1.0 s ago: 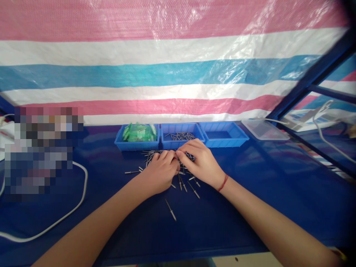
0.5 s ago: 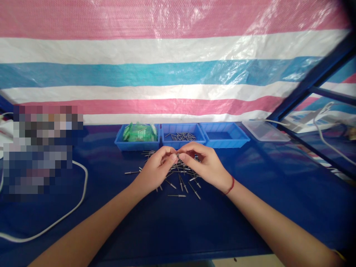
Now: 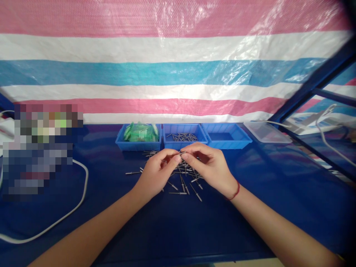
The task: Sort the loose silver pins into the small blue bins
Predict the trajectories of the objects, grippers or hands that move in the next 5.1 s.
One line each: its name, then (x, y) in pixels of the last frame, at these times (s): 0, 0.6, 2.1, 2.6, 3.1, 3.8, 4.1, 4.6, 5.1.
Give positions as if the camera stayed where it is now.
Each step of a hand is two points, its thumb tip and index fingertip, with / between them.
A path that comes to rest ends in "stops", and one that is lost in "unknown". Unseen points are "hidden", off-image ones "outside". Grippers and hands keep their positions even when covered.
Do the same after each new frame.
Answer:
silver pin: hidden hidden hidden (184, 164) (180, 160) (181, 154) (187, 137) hidden hidden
pile of silver pins: (180, 171) (180, 171) (180, 171) (180, 171) (180, 171) (180, 171) (180, 171) (174, 164) (175, 163)
left hand: (180, 159)/(181, 159) (178, 158)/(178, 151) (181, 174)/(181, 164) (186, 175)/(184, 171) (184, 167)/(181, 172) (177, 158)/(176, 158) (169, 160)/(169, 155) (160, 188)/(151, 161) (162, 185)/(156, 162)
right hand: (184, 158)/(182, 156) (186, 157)/(183, 157) (200, 170)/(202, 175) (189, 166)/(189, 171) (183, 163)/(186, 165) (188, 155)/(182, 155) (192, 139)/(191, 138) (182, 171)/(177, 167) (162, 175)/(163, 177)

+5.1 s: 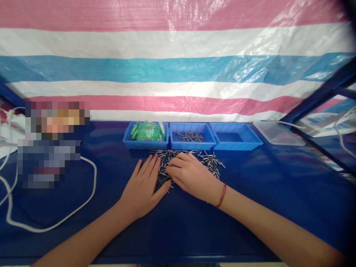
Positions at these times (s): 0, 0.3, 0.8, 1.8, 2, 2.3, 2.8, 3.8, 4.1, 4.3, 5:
silver pin: hidden hidden hidden (179, 162) (179, 162) (178, 161) (189, 141) hidden hidden hidden hidden
pile of silver pins: (185, 166) (183, 168) (185, 174) stops
left hand: (168, 185)/(163, 161) (167, 184)/(164, 162) (165, 177)/(165, 159) (178, 166)/(179, 166) (179, 167)/(180, 167) (175, 165)/(175, 164) (167, 171)/(162, 171) (167, 175)/(163, 178) (168, 174)/(164, 177) (168, 173)/(165, 176) (168, 164)/(169, 166)
right hand: (170, 176)/(170, 177) (168, 170)/(168, 172) (172, 167)/(171, 170) (182, 164)/(183, 164) (183, 164)/(182, 164) (183, 165)/(179, 163) (195, 142)/(194, 140) (174, 177)/(172, 177) (177, 177)/(175, 178) (179, 176)/(176, 178) (181, 169)/(177, 168)

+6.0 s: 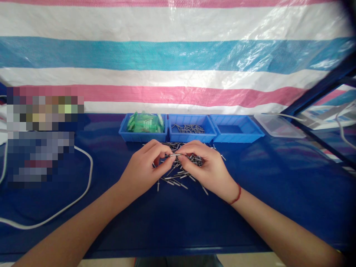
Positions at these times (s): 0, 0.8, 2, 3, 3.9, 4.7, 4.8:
left hand: (171, 158)/(170, 160) (163, 158)/(166, 157) (175, 157)/(172, 157) (174, 156)/(178, 153) (175, 164)/(181, 161) (176, 159)/(175, 151) (176, 159)/(176, 154)
right hand: (181, 159)/(177, 159) (198, 138)/(197, 128) (178, 159)/(176, 165) (183, 155)/(184, 158) (200, 146)/(201, 150) (187, 156)/(186, 157) (184, 159)/(182, 161)

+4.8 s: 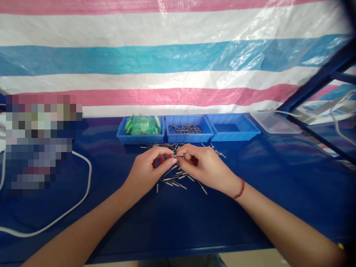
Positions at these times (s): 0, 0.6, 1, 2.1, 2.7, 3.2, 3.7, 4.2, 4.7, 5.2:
left hand: (174, 160)/(174, 155) (173, 160)/(174, 158) (171, 156)/(171, 155) (146, 147)/(149, 144) (145, 157)/(145, 147) (170, 163)/(168, 151) (176, 171)/(178, 160) (175, 166)/(176, 158) (177, 171)/(182, 169) (177, 171)/(182, 168)
right hand: (182, 160)/(180, 162) (178, 161)/(175, 163) (179, 158)/(179, 158) (182, 166)/(180, 157) (205, 148)/(200, 147) (188, 162)/(188, 166) (188, 161)/(187, 164) (190, 161)/(188, 162) (190, 162)/(191, 164) (187, 160)/(189, 163)

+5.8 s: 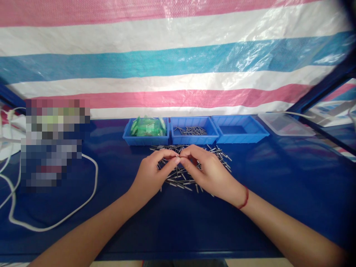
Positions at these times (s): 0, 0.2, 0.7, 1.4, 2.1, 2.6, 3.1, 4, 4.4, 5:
pile of silver pins: (187, 169) (187, 169) (187, 169) (187, 169) (194, 163) (193, 165) (188, 164) (191, 165) (191, 167) (187, 165)
left hand: (178, 160)/(178, 159) (175, 158)/(176, 157) (174, 158)/(177, 156) (181, 167)/(186, 167) (200, 196)/(206, 184) (175, 188)/(175, 154) (184, 192)/(187, 164) (185, 183)/(172, 148) (185, 184)/(175, 149) (163, 157)/(173, 147)
right hand: (183, 161)/(181, 164) (180, 161)/(176, 162) (180, 161)/(180, 160) (210, 124)/(214, 128) (229, 160)/(223, 162) (222, 179)/(210, 152) (211, 176)/(199, 170) (221, 164)/(217, 152) (221, 172)/(214, 157) (204, 157)/(197, 151)

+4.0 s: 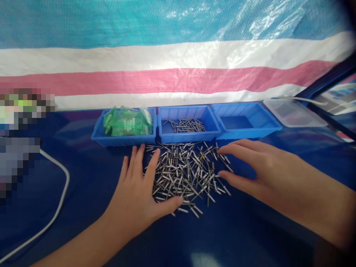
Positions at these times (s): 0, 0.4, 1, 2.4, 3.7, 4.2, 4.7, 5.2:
silver pin: hidden hidden hidden (177, 182) (241, 112) hidden hidden hidden
pile of silver pins: (184, 175) (185, 175) (178, 180) (188, 178) stops
left hand: (176, 197)/(159, 152) (177, 198)/(163, 153) (141, 177)/(158, 156) (170, 189)/(173, 188) (167, 188)/(170, 182) (173, 202)/(174, 200) (162, 180)/(169, 175) (160, 178)/(162, 167)
right hand: (223, 173)/(218, 156) (221, 180)/(213, 161) (201, 168)/(192, 157) (179, 183)/(185, 187) (249, 116)/(246, 120) (221, 132)/(222, 128) (207, 148)/(201, 144) (179, 184)/(174, 186)

